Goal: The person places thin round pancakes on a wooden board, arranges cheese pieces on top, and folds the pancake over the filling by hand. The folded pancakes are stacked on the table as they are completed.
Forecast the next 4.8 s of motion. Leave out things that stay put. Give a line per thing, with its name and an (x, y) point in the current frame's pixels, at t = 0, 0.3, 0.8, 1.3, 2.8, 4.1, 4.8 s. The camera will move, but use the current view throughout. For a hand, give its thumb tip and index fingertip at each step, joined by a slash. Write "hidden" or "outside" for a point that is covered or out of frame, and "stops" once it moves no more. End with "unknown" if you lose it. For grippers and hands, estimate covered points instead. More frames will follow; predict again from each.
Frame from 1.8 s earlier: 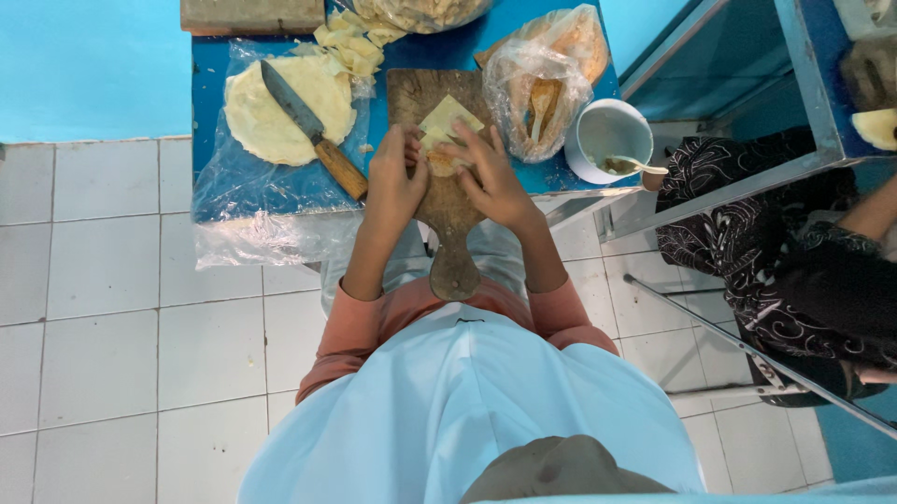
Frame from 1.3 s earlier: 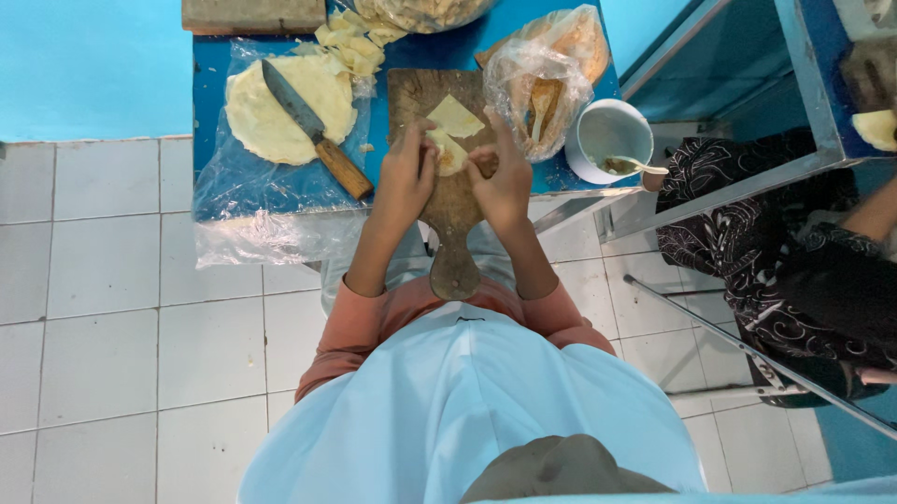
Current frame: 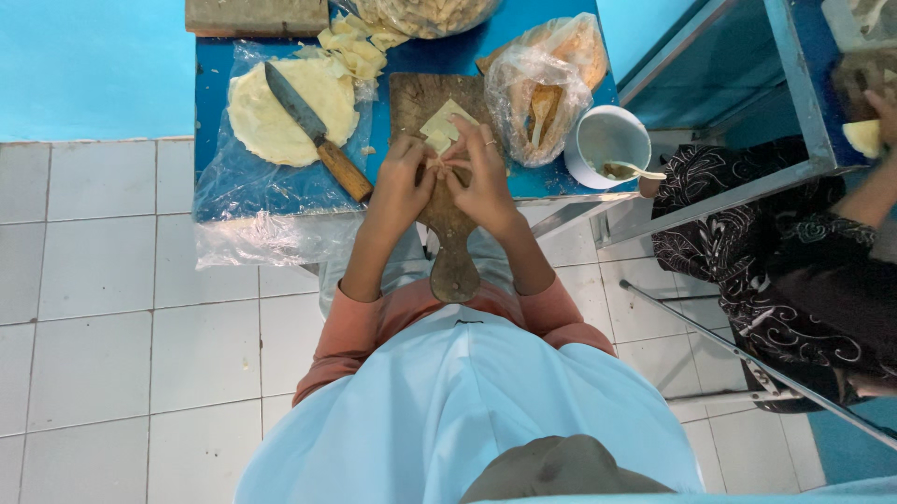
small filled pancake piece: (437, 161) (440, 163) (437, 153) (437, 139) (438, 132) (433, 123) (441, 128)
left hand: (432, 169)/(432, 155) (432, 170)/(431, 159) (431, 167)/(433, 159) (428, 157)/(431, 151) (431, 152)/(433, 148) (422, 128)/(421, 113) (452, 136)/(434, 96)
right hand: (445, 170)/(448, 115) (452, 179)/(442, 131) (447, 171)/(444, 131) (450, 154)/(441, 113) (442, 151)/(445, 88) (447, 135)/(429, 98) (458, 130)/(465, 79)

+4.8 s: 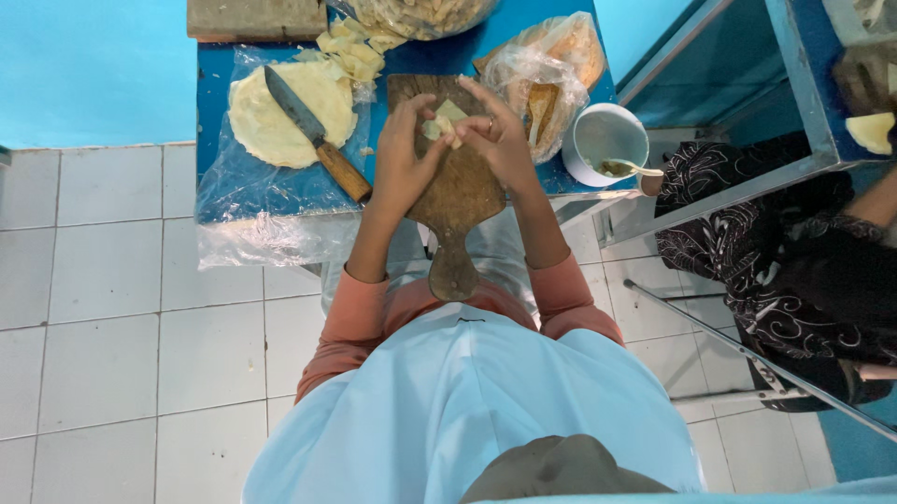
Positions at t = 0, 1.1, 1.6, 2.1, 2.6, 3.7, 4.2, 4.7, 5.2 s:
pale plastic filling spoon: (537, 116) (537, 116) (536, 115) (536, 113) hidden (554, 120) (474, 127) (507, 125) (515, 127)
left hand: (451, 137)/(433, 97) (431, 128)/(422, 108) (443, 131)/(426, 107) (439, 119)/(432, 103) (442, 115)/(438, 94) (439, 116)/(432, 99) (441, 115)/(436, 97) (444, 109)/(439, 99) (448, 123)/(448, 113)
right hand: (457, 131)/(464, 79) outside (533, 136)/(555, 101) (527, 140)/(556, 104) (554, 114)/(562, 85) (595, 123)/(625, 112) (497, 142)/(509, 134) (540, 140)/(562, 130) (486, 135)/(497, 102)

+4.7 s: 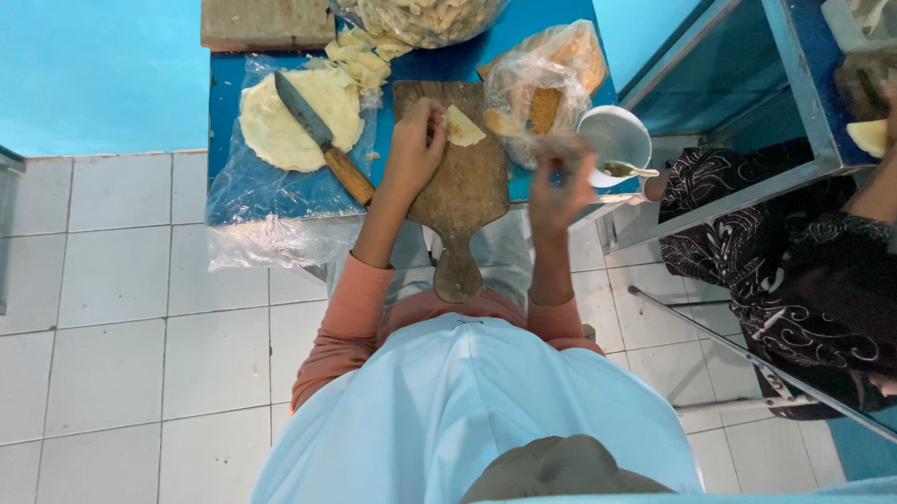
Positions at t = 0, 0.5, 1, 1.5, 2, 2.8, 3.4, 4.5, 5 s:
small wedge-shaped pancake piece: (462, 127) (465, 127) (462, 125) (456, 118) (453, 118) (454, 116) (451, 111) (443, 106) (452, 79)
pale plastic filling spoon: (510, 130) (518, 132) (526, 134) (535, 136) stops
left hand: (448, 116)/(443, 105) (452, 129)/(452, 119) (453, 131)/(457, 122) (452, 130)/(456, 118) (456, 140)/(455, 125) (451, 109)/(450, 107) (452, 110)/(459, 105) (436, 87)/(441, 76) (375, 143)/(364, 125)
right hand: (543, 146)/(565, 135) (490, 141)/(501, 109) (481, 122)/(488, 75) (460, 137)/(458, 89) (462, 135)/(458, 84) (464, 119)/(451, 75) (467, 112)/(444, 67) (463, 124)/(447, 62) (463, 80)/(461, 24)

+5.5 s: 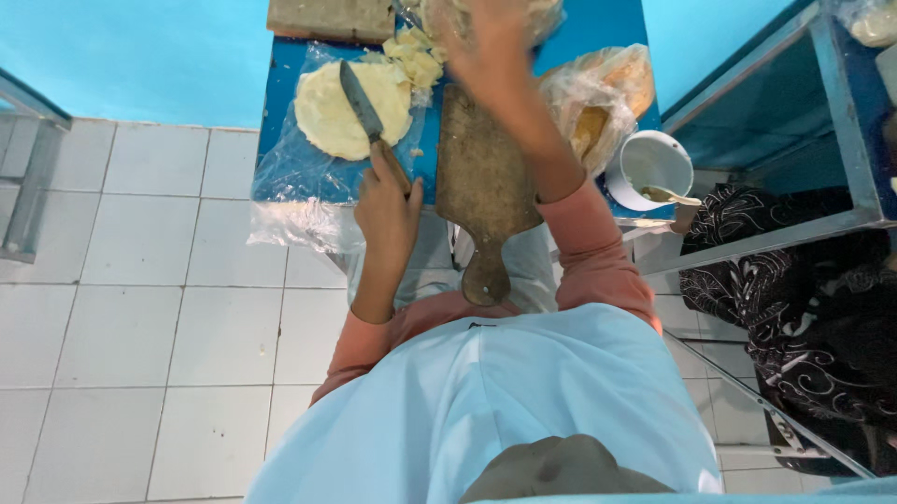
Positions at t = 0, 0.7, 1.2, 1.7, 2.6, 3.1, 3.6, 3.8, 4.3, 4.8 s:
wooden-handled knife: (374, 133) (257, 128) (308, 126) (322, 130) stops
thick stack of round pancakes: (352, 109) (356, 102) (357, 73) (402, 112) (473, 173) (479, 178) (478, 178) (474, 181) (374, 147) (380, 137)
thin batch of round pancakes: hidden hidden hidden hidden hidden hidden hidden (493, 181) (540, 181) (536, 178)
left hand: (418, 183)/(372, 145) (310, 183)/(278, 162) (340, 164)/(316, 152) (358, 165)/(334, 158) (437, 202)/(445, 173) (466, 224)/(459, 179) (461, 221)/(452, 181) (462, 213)/(453, 178) (358, 176)/(344, 147) (407, 186)/(410, 146)
right hand: (424, 47)/(434, 8) (346, 156)/(292, 91) (354, 48)/outside unknown

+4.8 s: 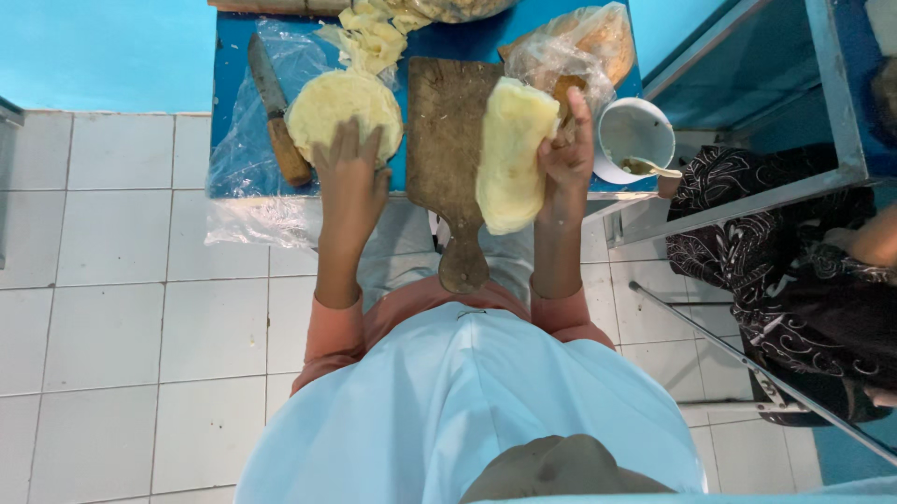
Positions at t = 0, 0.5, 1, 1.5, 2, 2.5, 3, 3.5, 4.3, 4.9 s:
thin batch of round pancakes: (514, 154) (475, 162) (451, 168) (445, 170) (446, 166) (443, 161) (473, 192) (491, 172) (580, 184) (596, 216)
single thin round pancake: hidden hidden hidden hidden hidden hidden hidden (448, 202) (406, 192) (476, 155)
left hand: (381, 170)/(381, 127) (426, 184)/(428, 179) (477, 196)/(477, 188) (465, 197)/(461, 191) (486, 221)/(461, 197) (463, 192)/(458, 190) (459, 191)/(451, 188) (426, 186)/(418, 198) (378, 172)/(376, 179) (440, 138)/(427, 109)
right hand: (540, 145)/(576, 89) (508, 127)/(544, 69) (483, 195)/(521, 140) (484, 196)/(512, 143) (484, 188)/(511, 145) (472, 197)/(509, 135) (471, 196)/(513, 139) (533, 162)/(575, 125) (630, 173)/(668, 151) (631, 198)/(680, 179)

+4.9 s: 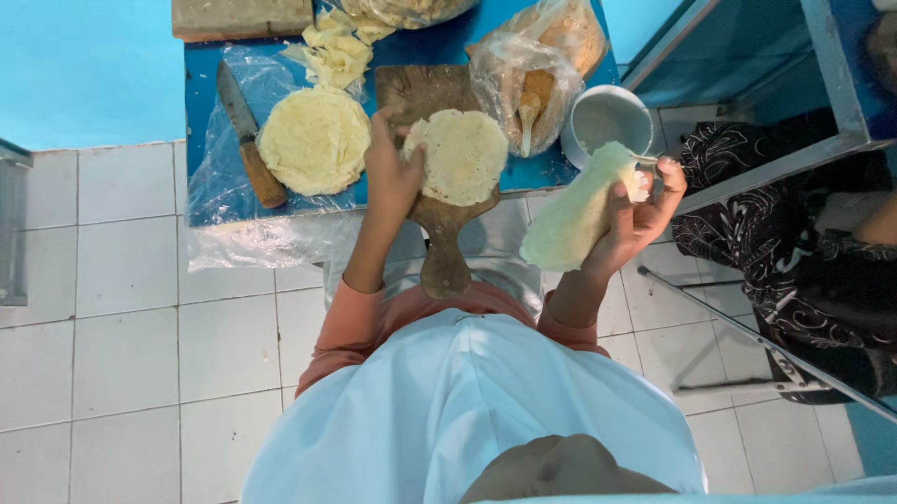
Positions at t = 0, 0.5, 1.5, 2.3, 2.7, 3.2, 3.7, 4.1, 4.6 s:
thin batch of round pancakes: (582, 209) (553, 206) (436, 193) (436, 195) (436, 205) (435, 224) (433, 231) (399, 219) (335, 251)
single thin round pancake: (457, 157) (440, 143) stops
single thin round pancake: hidden hidden hidden hidden hidden hidden hidden (460, 202) (452, 221)
left hand: (421, 143)/(404, 116) (417, 143)/(410, 114) (444, 205)/(438, 193) (440, 210)/(434, 201) (417, 201)/(417, 188) (428, 207)/(420, 201) (424, 211)/(414, 205) (366, 221)/(355, 216) (281, 294)/(273, 288)
right hand: (615, 187)/(664, 163) (576, 179)/(628, 153) (465, 207)/(489, 149) (450, 210)/(475, 157) (476, 184)/(496, 141) (457, 198)/(480, 149) (453, 206)/(476, 146) (475, 189)/(492, 142) (486, 210)/(497, 166)

